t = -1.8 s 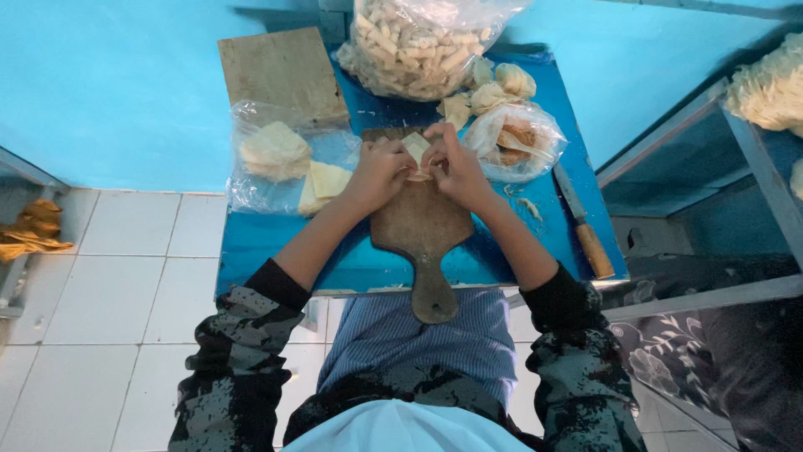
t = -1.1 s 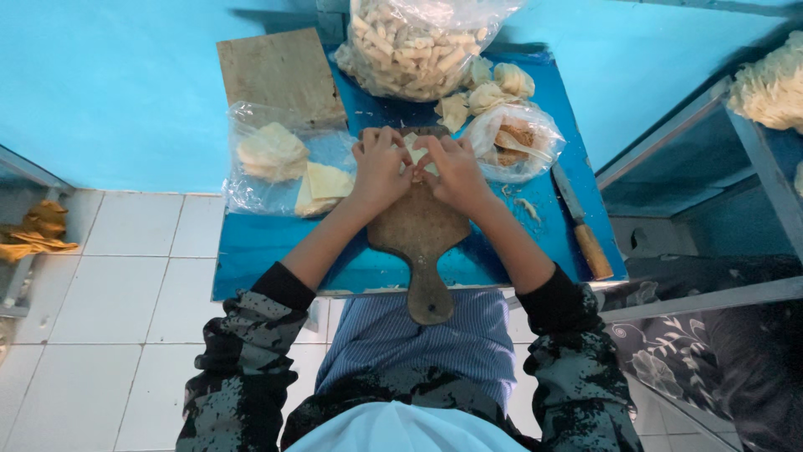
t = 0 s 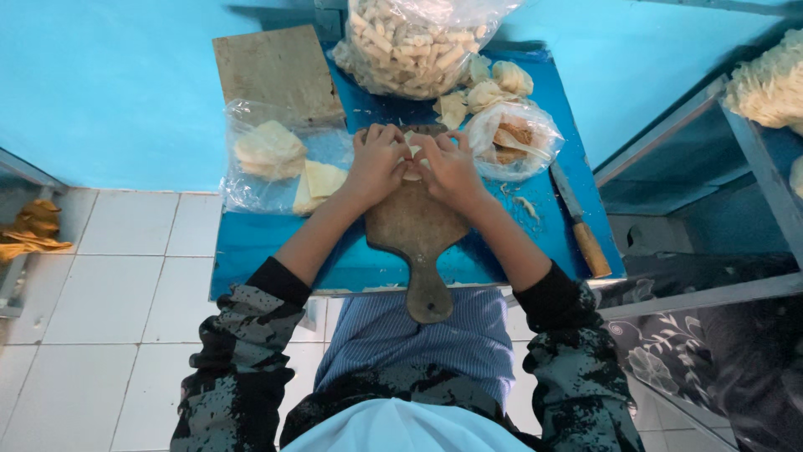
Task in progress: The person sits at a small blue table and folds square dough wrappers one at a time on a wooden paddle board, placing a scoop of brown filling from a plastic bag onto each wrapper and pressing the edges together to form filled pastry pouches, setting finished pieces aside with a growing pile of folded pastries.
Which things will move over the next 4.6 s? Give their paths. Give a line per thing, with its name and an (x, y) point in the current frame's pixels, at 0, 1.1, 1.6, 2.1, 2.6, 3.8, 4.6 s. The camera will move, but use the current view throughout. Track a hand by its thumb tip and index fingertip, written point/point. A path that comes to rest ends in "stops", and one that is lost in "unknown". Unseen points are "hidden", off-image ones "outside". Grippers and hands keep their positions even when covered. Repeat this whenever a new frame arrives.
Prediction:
small pale spoon: (512, 142) (512, 142) (512, 142) (512, 142) (520, 141) (514, 124) (515, 136)
left hand: (403, 168)/(406, 161) (414, 151)/(404, 118) (413, 158)/(401, 115) (405, 144)/(394, 110) (408, 159)/(403, 134) (408, 167)/(403, 145) (400, 173)/(387, 150)
right hand: (417, 167)/(413, 142) (424, 144)/(441, 106) (425, 156)/(440, 115) (541, 12)/outside (529, 160)/(533, 142) (518, 121)/(530, 103) (537, 120)/(550, 99)

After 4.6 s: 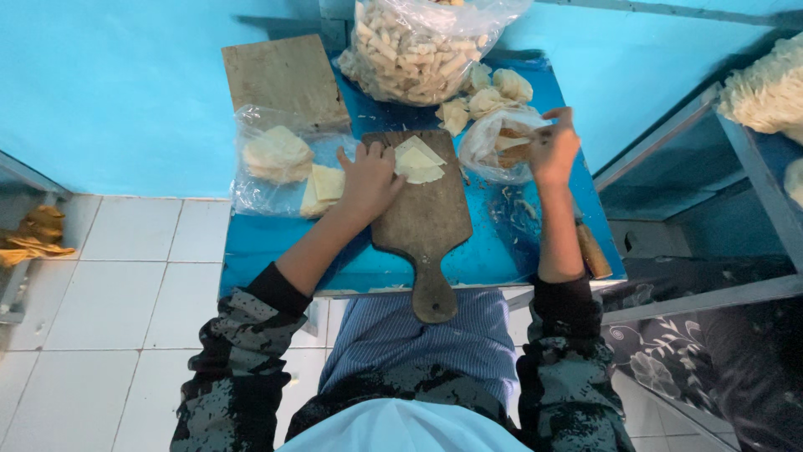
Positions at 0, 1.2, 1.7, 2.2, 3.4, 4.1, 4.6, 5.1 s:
small pale spoon: (516, 142) (441, 157) (442, 158) (441, 158) (513, 146) stops
left hand: (402, 179)/(389, 156) (401, 170)/(404, 158) (404, 172)/(411, 164) stops
right hand: (537, 126)/(549, 106) (463, 152)/(472, 138) (464, 154)/(471, 141) (465, 153)/(472, 141) (463, 157)/(469, 143) (430, 170)/(436, 145) (430, 180)/(428, 155) (425, 171)/(429, 146)

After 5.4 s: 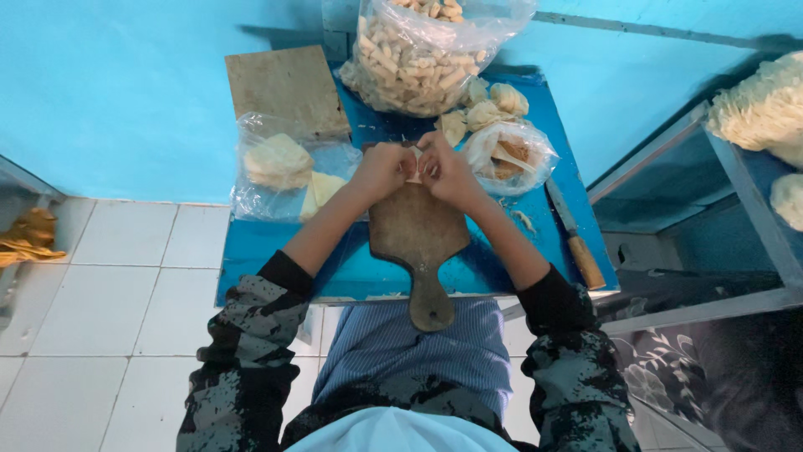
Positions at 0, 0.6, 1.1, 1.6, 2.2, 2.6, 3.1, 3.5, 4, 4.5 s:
pale dough wrapper: (415, 163) (416, 164) (417, 162) (417, 158) (415, 156) (415, 154) (417, 148) (440, 135) hidden hidden
left hand: (407, 171)/(410, 170) (409, 175)/(413, 173) (408, 172)/(409, 171) (407, 176)/(407, 171) (405, 172)/(406, 168) (406, 164)/(408, 165) (409, 160)/(407, 129) (416, 154)/(401, 121) (413, 150)/(400, 124) (407, 175)/(393, 152)
right hand: (422, 173)/(422, 144) (427, 174)/(425, 137) (429, 173)/(423, 137) (423, 173)/(416, 141) (416, 172)/(411, 147) (420, 169)/(416, 146) (420, 150)/(437, 112) (440, 142)/(472, 103) (509, 41)/(505, 19) (519, 164)/(522, 148)

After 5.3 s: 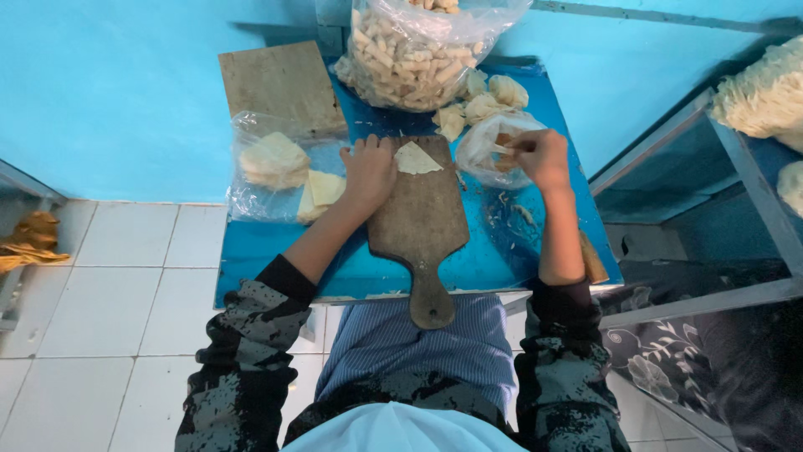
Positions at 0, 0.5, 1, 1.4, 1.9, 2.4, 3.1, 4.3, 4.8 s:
small pale spoon: (504, 148) (525, 138) (483, 140) (430, 155) (495, 126) (501, 138) (509, 153) stops
left hand: (391, 162)/(388, 148) (391, 157)/(391, 144) (402, 152)/(398, 147) (400, 155)/(399, 144) (403, 157)/(406, 145) (410, 162)/(411, 158) (417, 160)/(414, 158) (410, 172)/(413, 164) (408, 149)/(411, 149)
right hand: (508, 146)/(508, 136) (551, 131)/(551, 128) (510, 134)/(503, 135) (459, 161)/(451, 153) (524, 139)/(521, 134) (452, 168)/(459, 154) (443, 164)/(444, 140) (426, 156)/(431, 126) (424, 153)/(422, 126)

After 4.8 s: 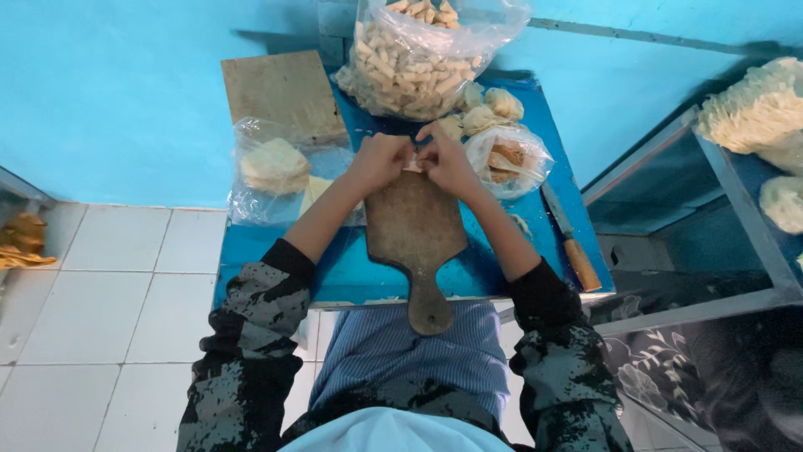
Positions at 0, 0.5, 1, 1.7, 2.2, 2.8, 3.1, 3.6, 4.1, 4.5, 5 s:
pale dough wrapper: (413, 162) (411, 165) (411, 161) (411, 158) (411, 155) (412, 155) (410, 155) (414, 141) (497, 111) hidden hidden
left hand: (405, 157)/(408, 158) (406, 163)/(412, 159) (407, 163)/(410, 158) (404, 162)/(405, 160) (402, 161)/(406, 159) (405, 159)/(409, 158) (403, 150)/(406, 152) (386, 124)/(385, 119) (340, 200)/(337, 179) (335, 198)/(338, 179) (355, 178)/(358, 171)
right hand: (421, 162)/(419, 135) (418, 162)/(413, 139) (417, 163)/(418, 129) (415, 167)/(407, 134) (418, 167)/(408, 129) (422, 167)/(414, 128) (429, 180)/(416, 127) (420, 141)/(420, 106) (494, 114)/(543, 87) (497, 38)/outside (364, 195)/(376, 155)

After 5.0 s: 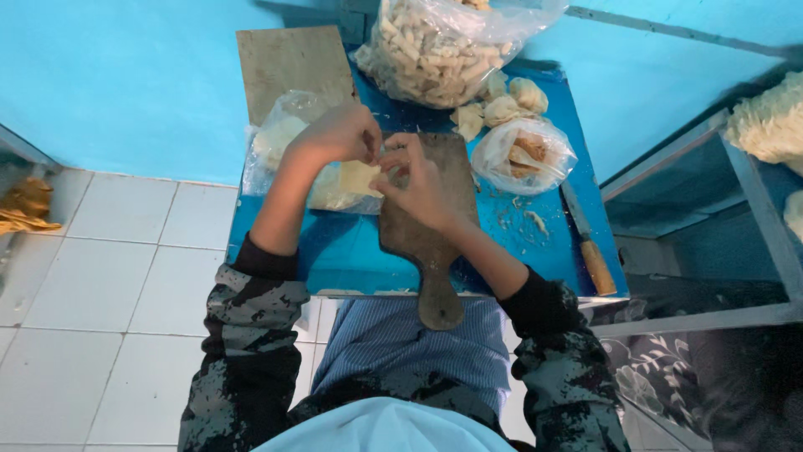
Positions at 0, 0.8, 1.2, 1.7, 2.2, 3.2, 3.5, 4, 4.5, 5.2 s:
thin stack of dough wrappers: (360, 178) (444, 148) (446, 136) (425, 111) (400, 94) (447, 140) (439, 140) (425, 114) (392, 138) (407, 136)
pale dough wrapper: hidden hidden hidden (452, 128) (422, 164) (431, 166) stops
pale dough wrapper: hidden hidden hidden hidden hidden hidden hidden (439, 131) (459, 142) (408, 178)
left hand: (367, 163)/(371, 156) (427, 132)/(422, 138) (422, 124)/(424, 129) (390, 91)/(408, 90) (370, 77)/(383, 80) (436, 134)/(431, 136) (432, 132)/(424, 130) (393, 92)/(395, 100) (405, 88)/(409, 107) (426, 110)/(430, 125)
right hand: (376, 181)/(391, 141) (436, 134)/(466, 95) (438, 134)/(464, 101) (474, 124)/(484, 106) (429, 159)/(432, 132) (461, 133)/(472, 110) (450, 138)/(467, 112) (452, 131)/(457, 110) (461, 130)/(487, 96) (434, 149)/(433, 122)

